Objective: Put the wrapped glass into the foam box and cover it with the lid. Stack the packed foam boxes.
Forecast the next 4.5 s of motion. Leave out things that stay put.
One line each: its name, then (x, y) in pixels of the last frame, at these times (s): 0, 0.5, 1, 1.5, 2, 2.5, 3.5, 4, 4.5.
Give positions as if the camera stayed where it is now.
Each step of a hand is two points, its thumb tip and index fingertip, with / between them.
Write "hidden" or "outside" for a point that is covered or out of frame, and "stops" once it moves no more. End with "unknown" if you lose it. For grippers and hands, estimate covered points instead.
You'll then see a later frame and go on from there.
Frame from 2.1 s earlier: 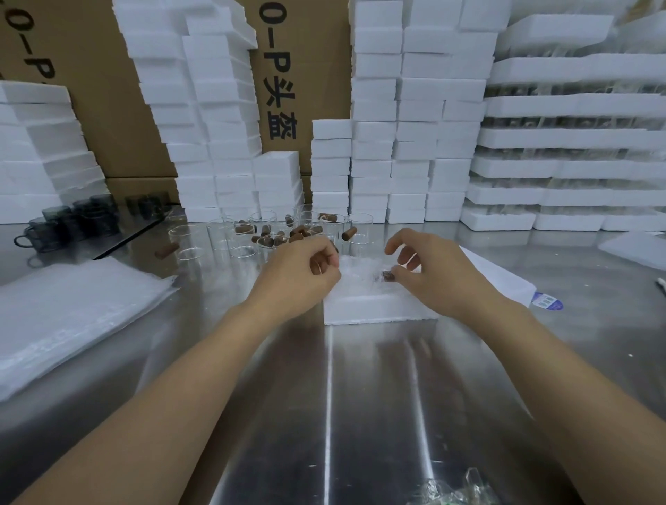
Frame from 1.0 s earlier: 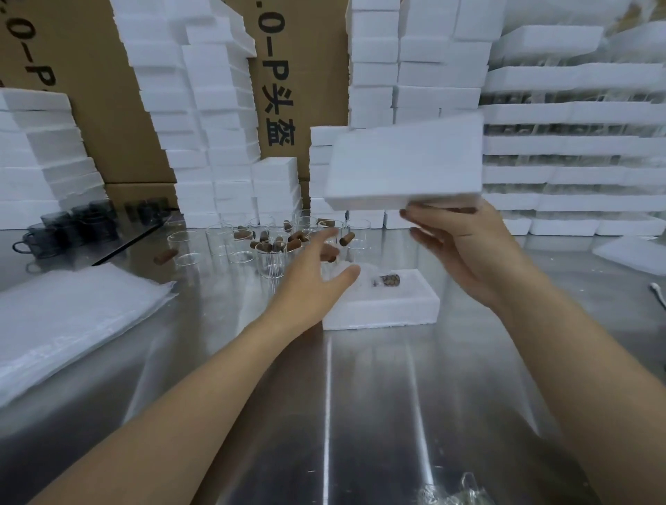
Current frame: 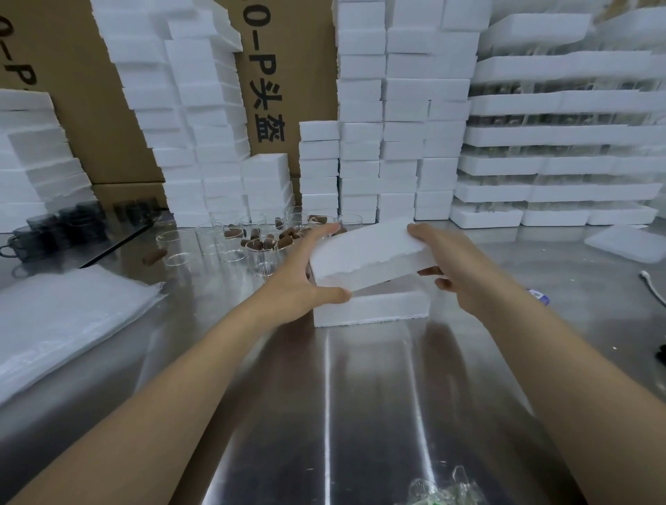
white foam box lid: (373, 255) (372, 268) (371, 270) (373, 272) (393, 259) (363, 216) hidden hidden hidden
white foam box base: (371, 306) (371, 306) (371, 309) (375, 308) (390, 293) (349, 245) hidden hidden hidden
left hand: (346, 297)/(342, 229) (351, 305)/(349, 248) (347, 306)/(348, 249) (337, 256)/(332, 256) (347, 239)/(347, 229) (333, 218)/(294, 212) unknown
right hand: (409, 225)/(409, 241) (410, 253)/(399, 245) (399, 252)/(396, 257) (400, 251)/(395, 256) (422, 247)/(402, 250) (397, 220)/(394, 220) unknown

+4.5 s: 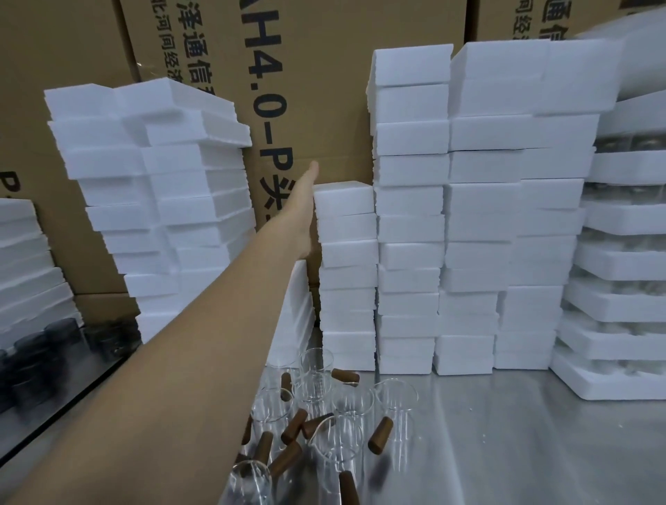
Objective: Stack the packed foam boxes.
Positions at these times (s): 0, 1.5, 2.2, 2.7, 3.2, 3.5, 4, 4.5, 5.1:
two-piece white foam box: (298, 289) (298, 289) hidden hidden hidden outside hidden outside outside

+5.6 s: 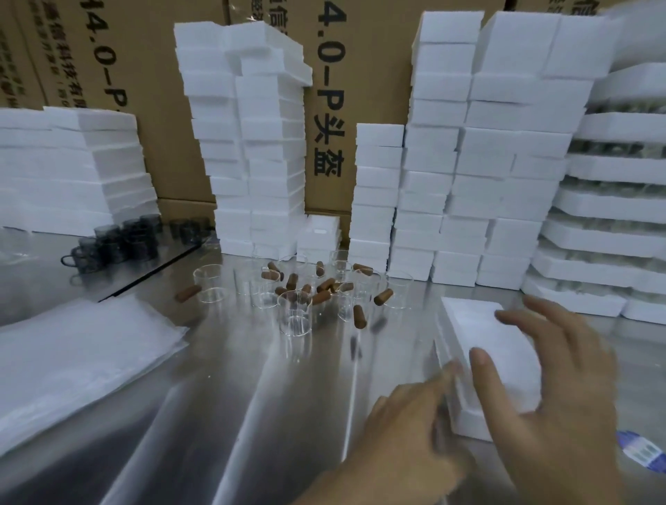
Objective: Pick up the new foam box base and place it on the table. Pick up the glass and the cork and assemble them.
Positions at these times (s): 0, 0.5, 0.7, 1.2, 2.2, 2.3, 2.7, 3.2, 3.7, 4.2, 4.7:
bubble wrap sheet: hidden hidden hidden (116, 280) (301, 438) (302, 424) (264, 416) (268, 415) (267, 410) (278, 418) (278, 418)
glass cup with brown wooden handle: (352, 303) (352, 303) (352, 303) (352, 303) (352, 303) (352, 303) (352, 303) (352, 303) (352, 308) (390, 302) (382, 295)
left hand: (463, 443)/(479, 365) (286, 300)/(310, 284) (148, 313)/(139, 288) (93, 289)/(87, 289) (396, 403)/(372, 358) (382, 406)/(372, 357) (349, 383)/(341, 337) (376, 426)/(374, 362) (370, 413)/(371, 361) (370, 362)/(383, 343) (381, 392)/(382, 334)
right hand: (474, 355)/(491, 320) (395, 396)/(407, 337) (402, 390)/(430, 338) (412, 402)/(435, 346) (416, 395)/(418, 389) (411, 382)/(413, 382) (401, 379)/(405, 387) (381, 329)/(374, 345) (359, 310)/(356, 330) (390, 351)/(375, 355) (379, 354)/(368, 351)

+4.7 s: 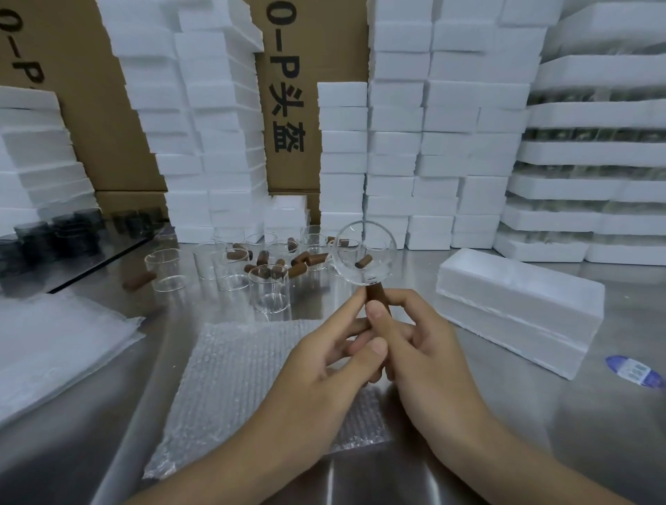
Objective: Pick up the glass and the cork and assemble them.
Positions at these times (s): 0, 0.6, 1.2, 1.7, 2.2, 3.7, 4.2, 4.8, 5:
glass cup with brown wooden handle: (365, 252) (366, 250) (341, 266) (331, 288) (354, 256) (370, 251) (344, 292) (342, 296) (343, 298)
left hand: (380, 346)/(372, 287) (376, 338)/(378, 282) (370, 331)/(389, 291) (358, 325)/(383, 311) (378, 337)/(368, 281) (372, 333)/(369, 285) (349, 312)/(322, 271) (368, 313)/(332, 284) (359, 322)/(336, 291)
right hand: (374, 304)/(361, 304) (374, 303)/(361, 300) (373, 307)/(379, 299) (364, 332)/(377, 316) (373, 314)/(373, 303) (382, 307)/(365, 301) (401, 297)/(393, 299) (400, 294)/(404, 274) (389, 300)/(399, 274)

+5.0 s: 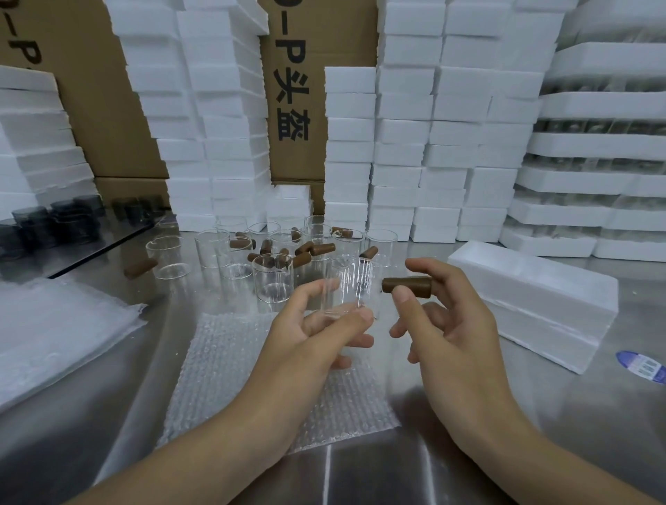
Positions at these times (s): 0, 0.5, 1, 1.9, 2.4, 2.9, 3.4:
glass cup with brown wooden handle: (351, 287) (349, 282) (367, 287) (370, 294) (363, 290) (342, 288) (410, 259)
left hand: (369, 311)/(343, 280) (358, 303)/(349, 282) (343, 288)/(351, 286) (348, 287)/(367, 307) (341, 279)/(359, 298) (304, 264)/(344, 297) (366, 358)/(329, 360)
right hand: (399, 290)/(411, 263) (355, 326)/(374, 276) (368, 315)/(392, 261) (359, 329)/(381, 263) (363, 323)/(382, 261) (369, 314)/(357, 318) (409, 287)/(401, 303)

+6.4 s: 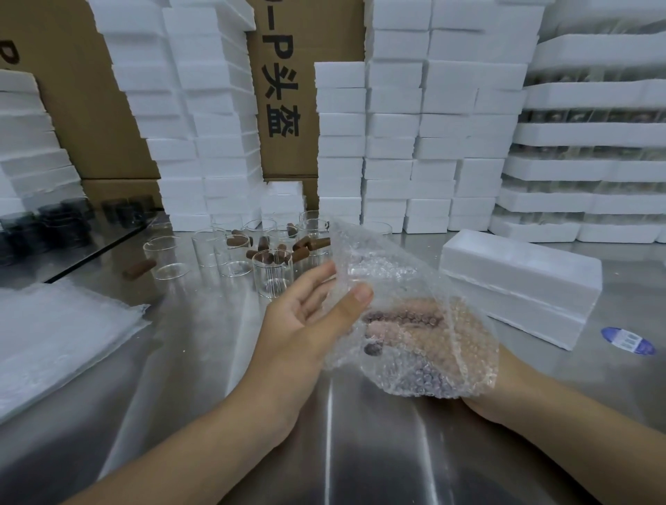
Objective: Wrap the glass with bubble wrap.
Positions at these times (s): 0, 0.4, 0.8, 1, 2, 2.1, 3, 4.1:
bubble wrap sheet: (406, 318) (407, 321) (402, 321) (365, 299) (367, 301) (368, 301) (361, 310) (366, 314)
glass cup with brown wooden handle: (369, 279) (371, 283) (365, 285) (331, 268) (333, 274) (334, 274) (337, 285) (348, 295)
left hand: (371, 298)/(342, 256) (371, 304)/(342, 260) (371, 295)/(337, 250) (341, 266)/(314, 244) (329, 257)/(307, 250) (326, 259)/(311, 251) (324, 261)/(318, 255) (346, 290)/(350, 261)

